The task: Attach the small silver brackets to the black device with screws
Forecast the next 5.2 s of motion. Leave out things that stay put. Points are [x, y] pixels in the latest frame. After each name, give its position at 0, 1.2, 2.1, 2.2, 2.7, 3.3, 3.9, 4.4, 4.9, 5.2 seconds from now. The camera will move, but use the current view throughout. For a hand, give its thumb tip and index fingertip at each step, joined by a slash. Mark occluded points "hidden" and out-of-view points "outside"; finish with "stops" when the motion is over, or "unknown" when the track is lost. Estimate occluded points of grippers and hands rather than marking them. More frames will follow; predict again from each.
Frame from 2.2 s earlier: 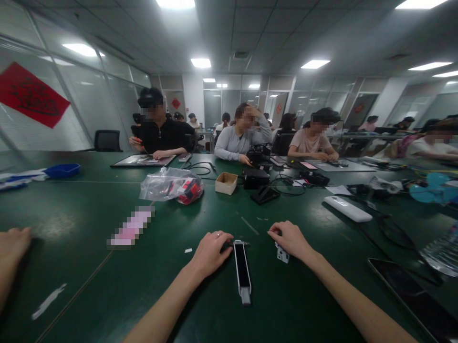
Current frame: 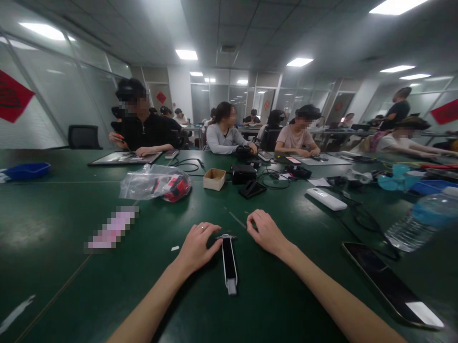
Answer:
left hand: [221, 240]/[222, 231] [215, 241]/[217, 241] stops
right hand: [250, 222]/[249, 225] [240, 236]/[234, 238] [238, 239]/[232, 237] stops

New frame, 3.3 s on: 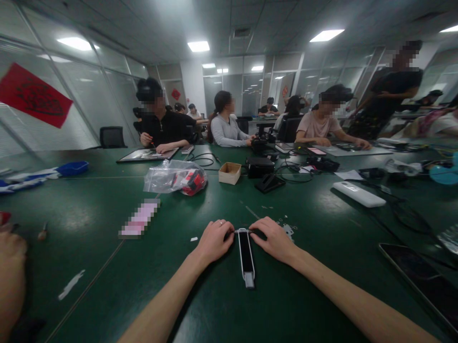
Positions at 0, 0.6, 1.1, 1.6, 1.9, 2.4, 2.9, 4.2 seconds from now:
right hand: [253, 234]/[249, 232] [253, 233]/[249, 233] [253, 233]/[249, 232] [253, 234]/[249, 232] [253, 234]/[249, 231] [253, 234]/[250, 230] [297, 211]/[294, 211] [295, 228]/[293, 224]

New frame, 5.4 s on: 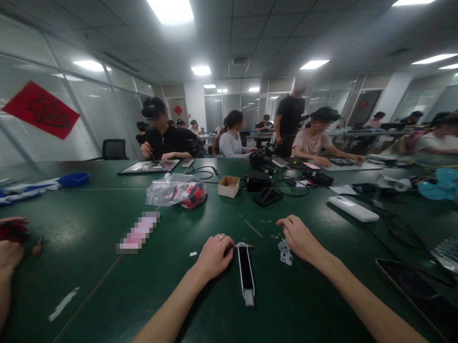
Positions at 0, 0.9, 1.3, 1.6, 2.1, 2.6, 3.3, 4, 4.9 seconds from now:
right hand: [284, 227]/[276, 226] [257, 243]/[252, 245] [256, 243]/[252, 245] [256, 245]/[253, 245] [257, 243]/[255, 243] [258, 243]/[255, 246] [258, 246]/[251, 245] [255, 248]/[248, 244] [252, 249]/[249, 245]

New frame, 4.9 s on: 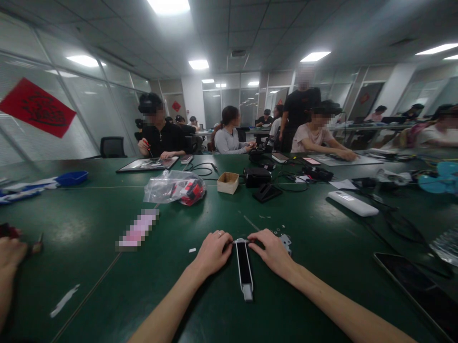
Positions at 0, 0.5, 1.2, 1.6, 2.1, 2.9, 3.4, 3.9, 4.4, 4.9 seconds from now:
left hand: [230, 244]/[233, 245] [230, 244]/[233, 245] [230, 245]/[233, 245] [231, 244]/[233, 244] [231, 244]/[233, 245] [231, 244]/[233, 245] [230, 245]/[232, 245] [230, 245]/[233, 245] [233, 244]/[234, 237] [240, 249]/[242, 249]
right hand: [251, 244]/[248, 241] [251, 244]/[247, 240] [250, 244]/[245, 239] [269, 227]/[264, 224] [290, 233]/[285, 237] [285, 233]/[283, 235] [287, 234]/[288, 237] [286, 230]/[289, 233] [269, 230]/[263, 228] [247, 248]/[246, 252]

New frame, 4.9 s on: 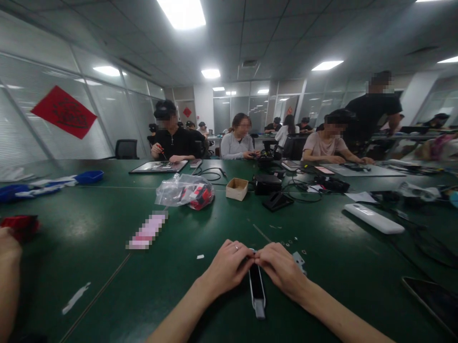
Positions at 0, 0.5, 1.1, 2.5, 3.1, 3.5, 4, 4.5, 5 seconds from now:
left hand: [251, 260]/[254, 260] [238, 251]/[238, 253] [241, 250]/[244, 250] [243, 254]/[245, 249] [245, 258]/[244, 246] [245, 259]/[244, 247] [244, 259]/[244, 247] [244, 260]/[244, 246] [248, 259]/[251, 247]
right hand: [260, 260]/[258, 264] [267, 256]/[263, 254] [266, 254]/[262, 254] [286, 237]/[284, 238] [295, 241]/[292, 243] [293, 239]/[294, 244] [292, 238]/[293, 242] [291, 235]/[293, 240] [265, 249]/[262, 253]

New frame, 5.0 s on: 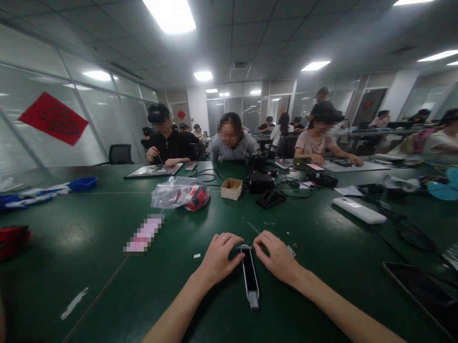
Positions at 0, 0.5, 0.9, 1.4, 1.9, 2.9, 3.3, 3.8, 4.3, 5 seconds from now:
small silver bracket plate: [291, 252] [291, 252] [291, 252] [291, 252] [291, 252] [291, 252] [291, 252] [286, 246] [255, 244] [247, 251]
left hand: [242, 254]/[244, 243] [247, 254]/[249, 250] [246, 252]/[247, 248] [233, 251]/[235, 249] [235, 250]/[236, 250] [238, 248]/[239, 248] [238, 250]/[239, 247] [240, 251]/[239, 246] [239, 251]/[239, 243] [245, 253]/[243, 258]
right hand: [257, 244]/[255, 248] [251, 250]/[249, 256] [252, 249]/[248, 252] [259, 249]/[255, 247] [258, 248]/[254, 249] [270, 238]/[267, 238] [282, 233]/[288, 237] [279, 249]/[284, 244] [253, 255]/[251, 236] [252, 265]/[246, 252]

